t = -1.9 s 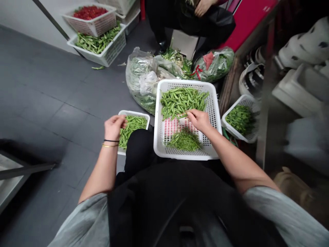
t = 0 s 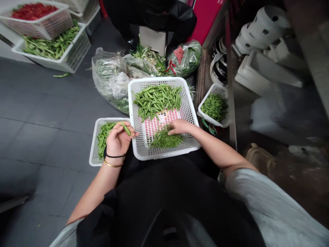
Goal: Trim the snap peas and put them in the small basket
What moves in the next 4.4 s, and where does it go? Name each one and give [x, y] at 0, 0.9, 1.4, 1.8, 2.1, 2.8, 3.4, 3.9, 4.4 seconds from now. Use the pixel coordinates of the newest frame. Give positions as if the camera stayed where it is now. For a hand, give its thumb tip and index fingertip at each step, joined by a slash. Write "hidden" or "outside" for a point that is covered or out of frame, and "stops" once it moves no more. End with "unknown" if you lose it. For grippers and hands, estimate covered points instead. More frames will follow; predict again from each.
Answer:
handful of green snap peas: [125, 128] [154, 149] [142, 138] [150, 145] [127, 137] [142, 135] [152, 147] [141, 141] [140, 136]
left hand: [127, 125]/[131, 126] [162, 151]/[162, 154] [151, 137]/[148, 138] [158, 147]/[156, 147] [128, 132]/[130, 134] [154, 132]/[151, 134] [161, 145]/[162, 147] [150, 137]/[150, 139] [149, 132]/[148, 134]
right hand: [166, 133]/[170, 131] [162, 146]/[165, 150] [170, 136]/[170, 132] [157, 139]/[161, 143] [165, 134]/[166, 131] [158, 140]/[158, 138] [175, 133]/[175, 131] [160, 140]/[160, 146] [162, 113]/[164, 114]

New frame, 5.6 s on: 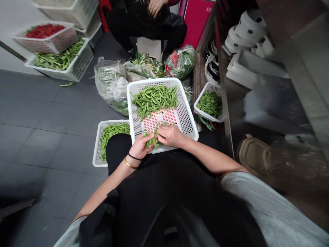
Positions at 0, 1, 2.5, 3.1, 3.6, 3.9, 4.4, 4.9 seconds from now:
handful of green snap peas: [149, 141] [132, 132] [147, 144] [127, 132] [138, 133] [147, 137] [146, 139] [147, 143]
left hand: [155, 135]/[153, 138] [138, 125]/[138, 130] [153, 141]/[155, 140] [129, 125]/[132, 128] [147, 134]/[145, 135] [154, 131]/[154, 131] [156, 137]/[153, 133] [156, 142]/[156, 140]
right hand: [160, 134]/[163, 137] [161, 132]/[164, 135] [163, 133]/[162, 129] [165, 133]/[165, 132] [153, 116]/[155, 119] [154, 125]/[156, 126] [156, 145]/[158, 148] [160, 140]/[161, 138]

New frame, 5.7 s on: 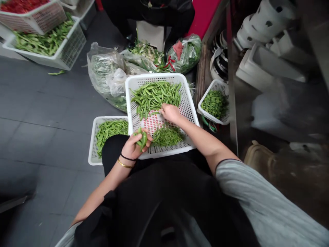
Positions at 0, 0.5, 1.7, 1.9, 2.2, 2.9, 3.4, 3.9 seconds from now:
handful of green snap peas: [141, 138] [146, 139] [139, 143] [150, 149] [139, 140] [139, 139] [151, 156] [152, 155]
left hand: [141, 136]/[146, 131] [153, 134]/[152, 133] [150, 142]/[147, 141] [161, 152]/[155, 152] [149, 141]/[145, 141] [148, 135]/[146, 136] [160, 156]/[160, 152] [162, 161]/[157, 159]
right hand: [161, 112]/[162, 110] [160, 123]/[161, 123] [160, 146]/[160, 143] [157, 142]/[161, 146] [163, 134]/[164, 139] [162, 121]/[163, 123] [178, 134]/[178, 137] [157, 152]/[161, 152]

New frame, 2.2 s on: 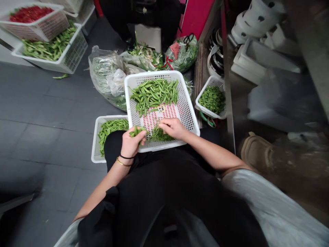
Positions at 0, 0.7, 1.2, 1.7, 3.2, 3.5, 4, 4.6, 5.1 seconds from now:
handful of green snap peas: [137, 132] [137, 132] [148, 146] [149, 145] [142, 137] [146, 140] [135, 131] [148, 134] [135, 126]
left hand: [146, 132]/[142, 133] [146, 128]/[144, 129] [156, 145]/[157, 143] [158, 150]/[153, 149] [152, 135]/[149, 132] [155, 140]/[155, 136] [143, 130]/[138, 128] [153, 130]/[150, 127] [135, 123]/[139, 120]
right hand: [160, 126]/[161, 131] [159, 117]/[161, 119] [173, 125]/[173, 128] [154, 142]/[158, 143] [159, 132]/[159, 133] [157, 130]/[159, 133] [159, 132]/[159, 128] [157, 126]/[156, 130] [154, 108]/[155, 105]

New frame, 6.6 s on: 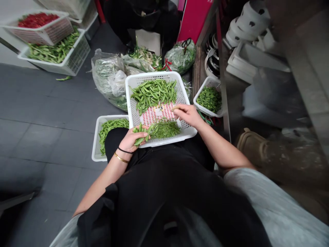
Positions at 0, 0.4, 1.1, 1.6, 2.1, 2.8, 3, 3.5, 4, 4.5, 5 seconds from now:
handful of green snap peas: [141, 135] [145, 137] [87, 129] hidden hidden hidden hidden hidden hidden hidden hidden
small bunch of green snap peas: hidden hidden hidden hidden [145, 125] [152, 134] [154, 135] [154, 132] [134, 120] [142, 123] [142, 123]
left hand: [149, 134]/[148, 129] [153, 138]/[153, 134] [93, 122]/[91, 123] [99, 124]/[98, 126] [139, 126]/[139, 122] [156, 132]/[153, 131] [158, 129]/[158, 127] [158, 134]/[157, 135] [135, 117]/[136, 119] [144, 119]/[145, 124] [145, 118]/[145, 120]
right hand: [170, 113]/[168, 115] [152, 135]/[155, 132] [159, 120]/[160, 115] [148, 102]/[151, 105] [147, 127]/[150, 127] [154, 145]/[163, 151] [169, 120]/[172, 128] [155, 131]/[157, 133] [153, 110]/[154, 111] [152, 108]/[153, 112] [151, 109]/[152, 113]

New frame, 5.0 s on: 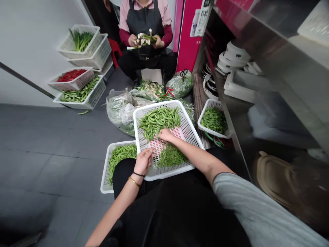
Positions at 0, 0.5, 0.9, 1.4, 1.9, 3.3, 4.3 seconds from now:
small bunch of green snap peas: [151, 154] [149, 136] [153, 150] [157, 154] [141, 155] [158, 156] [156, 162]
left hand: [154, 150]/[154, 149] [157, 137]/[154, 135] [158, 150]/[159, 145] [156, 149]/[153, 152] [150, 153]/[147, 154] [162, 153]/[161, 156] [163, 162]/[163, 161]
right hand: [159, 137]/[160, 140] [160, 137]/[159, 137] [158, 140]/[158, 141] [158, 145]/[162, 147] [161, 152]/[164, 154] [164, 158]/[162, 156] [172, 149]/[170, 144]

